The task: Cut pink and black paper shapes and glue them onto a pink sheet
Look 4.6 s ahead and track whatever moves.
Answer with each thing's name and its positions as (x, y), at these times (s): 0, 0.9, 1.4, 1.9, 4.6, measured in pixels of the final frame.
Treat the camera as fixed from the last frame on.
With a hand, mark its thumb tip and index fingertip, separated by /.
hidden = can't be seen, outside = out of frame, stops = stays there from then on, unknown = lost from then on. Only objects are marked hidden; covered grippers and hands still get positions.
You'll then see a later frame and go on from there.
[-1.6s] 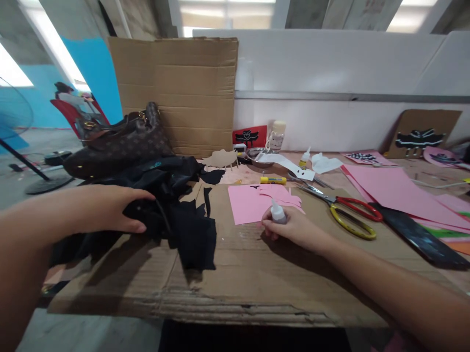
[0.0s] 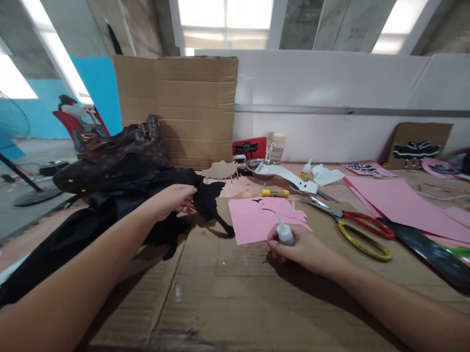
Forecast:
white glue bottle: (284, 233) (287, 236) (288, 238) (288, 239) (288, 243)
large black cloth: (95, 215) (95, 215) (103, 208) (163, 206) (163, 206)
jagged black fabric offcut: (195, 207) (189, 224) (196, 220) stops
small black fabric scrap: (212, 190) (212, 190) (212, 190) (219, 187) (224, 200)
left hand: (205, 188)/(201, 196) (196, 212)/(199, 200) (171, 197)/(167, 189) (218, 195)/(214, 190) unknown
right hand: (264, 248)/(269, 249) (263, 247)/(269, 250) (264, 252)/(269, 252) (268, 254)/(270, 253) (272, 256)/(270, 256)

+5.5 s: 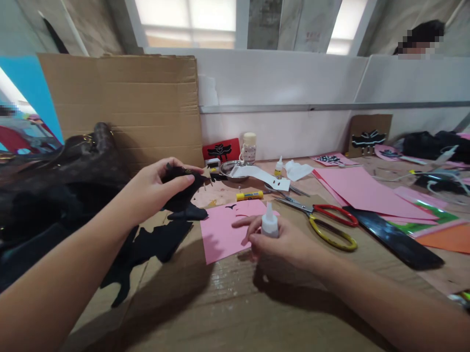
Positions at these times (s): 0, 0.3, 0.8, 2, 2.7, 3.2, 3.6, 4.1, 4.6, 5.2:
white glue bottle: (269, 223) (274, 207) (274, 219) (282, 206) (266, 211) (257, 228) (257, 227) (256, 230) (253, 231) (256, 244)
black fabric piece with glitter patch: (181, 188) (217, 225) (228, 245) (240, 248) (215, 294) (210, 304) (211, 306) (201, 313) (200, 321) (200, 321)
left hand: (200, 179)/(187, 179) (231, 213)/(226, 208) (213, 215)/(235, 226) (234, 240)/(243, 224) (217, 267)/(216, 263) (213, 269)/(208, 261) (220, 272)/(217, 265) (214, 266)/(209, 260) (214, 233)/(214, 228) (213, 246)/(222, 235)
right hand: (241, 240)/(246, 244) (244, 222)/(246, 221) (238, 238)/(243, 235) (249, 219)/(251, 218) (246, 231)/(251, 232) (236, 251)/(243, 250) (239, 247)/(242, 247) (241, 253)/(246, 252) (242, 251)/(243, 255) (245, 258)/(236, 251)

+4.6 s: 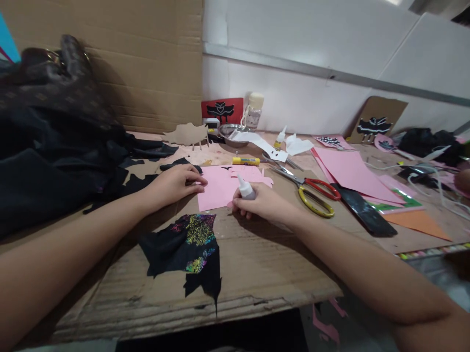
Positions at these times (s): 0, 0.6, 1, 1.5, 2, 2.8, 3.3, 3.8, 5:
white glue bottle: (246, 190) (247, 201) (248, 205) (259, 203) (257, 206) (254, 192) (249, 202) (246, 210) (263, 238)
tiny pink paper petal: hidden hidden hidden hidden hidden (233, 205) (228, 213) (229, 217) (233, 222)
left hand: (207, 189)/(207, 186) (205, 199)/(215, 192) (185, 184)/(179, 177) (195, 206)/(208, 182) unknown
right hand: (232, 206)/(233, 209) (235, 211)/(227, 205) (234, 214)/(226, 209) (237, 209)/(240, 210) (236, 213)/(237, 212) (236, 204)/(237, 208) (230, 214)/(232, 210) (233, 218)/(232, 217) (237, 227)/(237, 221)

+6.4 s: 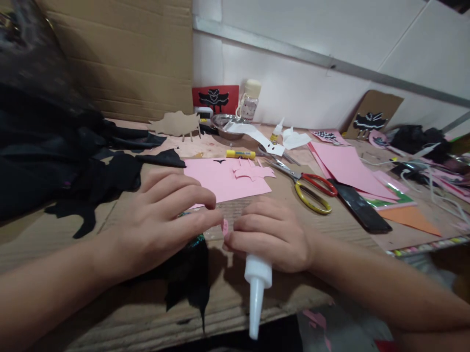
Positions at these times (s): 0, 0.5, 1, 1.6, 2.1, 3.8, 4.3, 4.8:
white glue bottle: (258, 276) (269, 284) (259, 269) (246, 214) (243, 215) (252, 190) (261, 175) (262, 194)
left hand: (203, 212)/(217, 221) (200, 219)/(215, 229) (215, 220)/(215, 228) (217, 223)/(216, 229) (219, 223)/(213, 228) (199, 243)/(229, 226) (203, 236)/(226, 230) (205, 236)/(228, 229)
right hand: (232, 246)/(226, 244) (233, 257)/(231, 251) (227, 246)/(228, 238) (228, 223)/(230, 224) (233, 225)/(236, 228) (245, 181)/(241, 183) (258, 171)/(259, 166) (241, 179)/(247, 190)

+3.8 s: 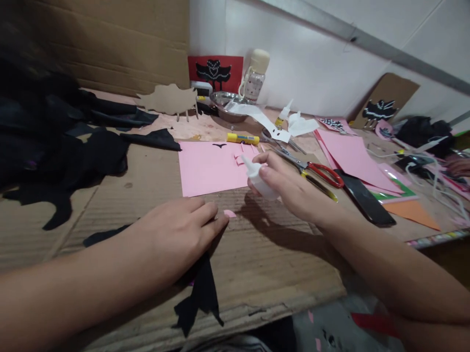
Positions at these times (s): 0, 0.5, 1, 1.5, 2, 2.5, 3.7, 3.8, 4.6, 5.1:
white glue bottle: (259, 178) (272, 161) (272, 184) (253, 189) (251, 187) hidden (248, 187) (248, 187) (254, 178) (255, 183)
left hand: (196, 235)/(230, 217) (201, 228)/(226, 221) (203, 228)/(228, 220) (205, 230)/(225, 221) (201, 230)/(222, 225) (207, 224)/(225, 218) (205, 229)/(219, 224) (204, 229)/(218, 224) (207, 228)/(223, 220) (203, 226)/(221, 223)
right hand: (252, 168)/(246, 170) (271, 155)/(269, 151) (249, 165)/(253, 178) (237, 175)/(244, 193) (234, 176)/(243, 192) unknown

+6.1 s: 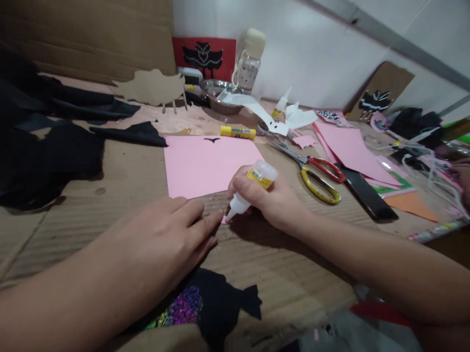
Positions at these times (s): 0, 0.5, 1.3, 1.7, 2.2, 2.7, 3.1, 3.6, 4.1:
white glue bottle: (251, 189) (253, 163) (247, 170) (247, 170) (247, 170) (247, 170) (246, 168) (263, 165) (284, 184)
pink paper cutout with legs: (304, 141) (304, 141) (304, 141) (306, 142) (273, 72) (224, 77) (226, 85) stops
left hand: (211, 229)/(218, 220) (206, 235)/(219, 218) (203, 237)/(222, 220) (206, 233)/(220, 221) (204, 235)/(222, 222) (211, 237)/(222, 220) (209, 233)/(220, 219) (211, 237)/(216, 224) (189, 238)/(217, 227)
right hand: (218, 183)/(238, 201) (258, 178)/(231, 162) (313, 165)/(291, 153) (310, 147)/(290, 132) (284, 64)/(273, 66) (245, 88)/(234, 92) (252, 200)/(238, 150) (266, 158)/(243, 143) (275, 165)/(265, 178)

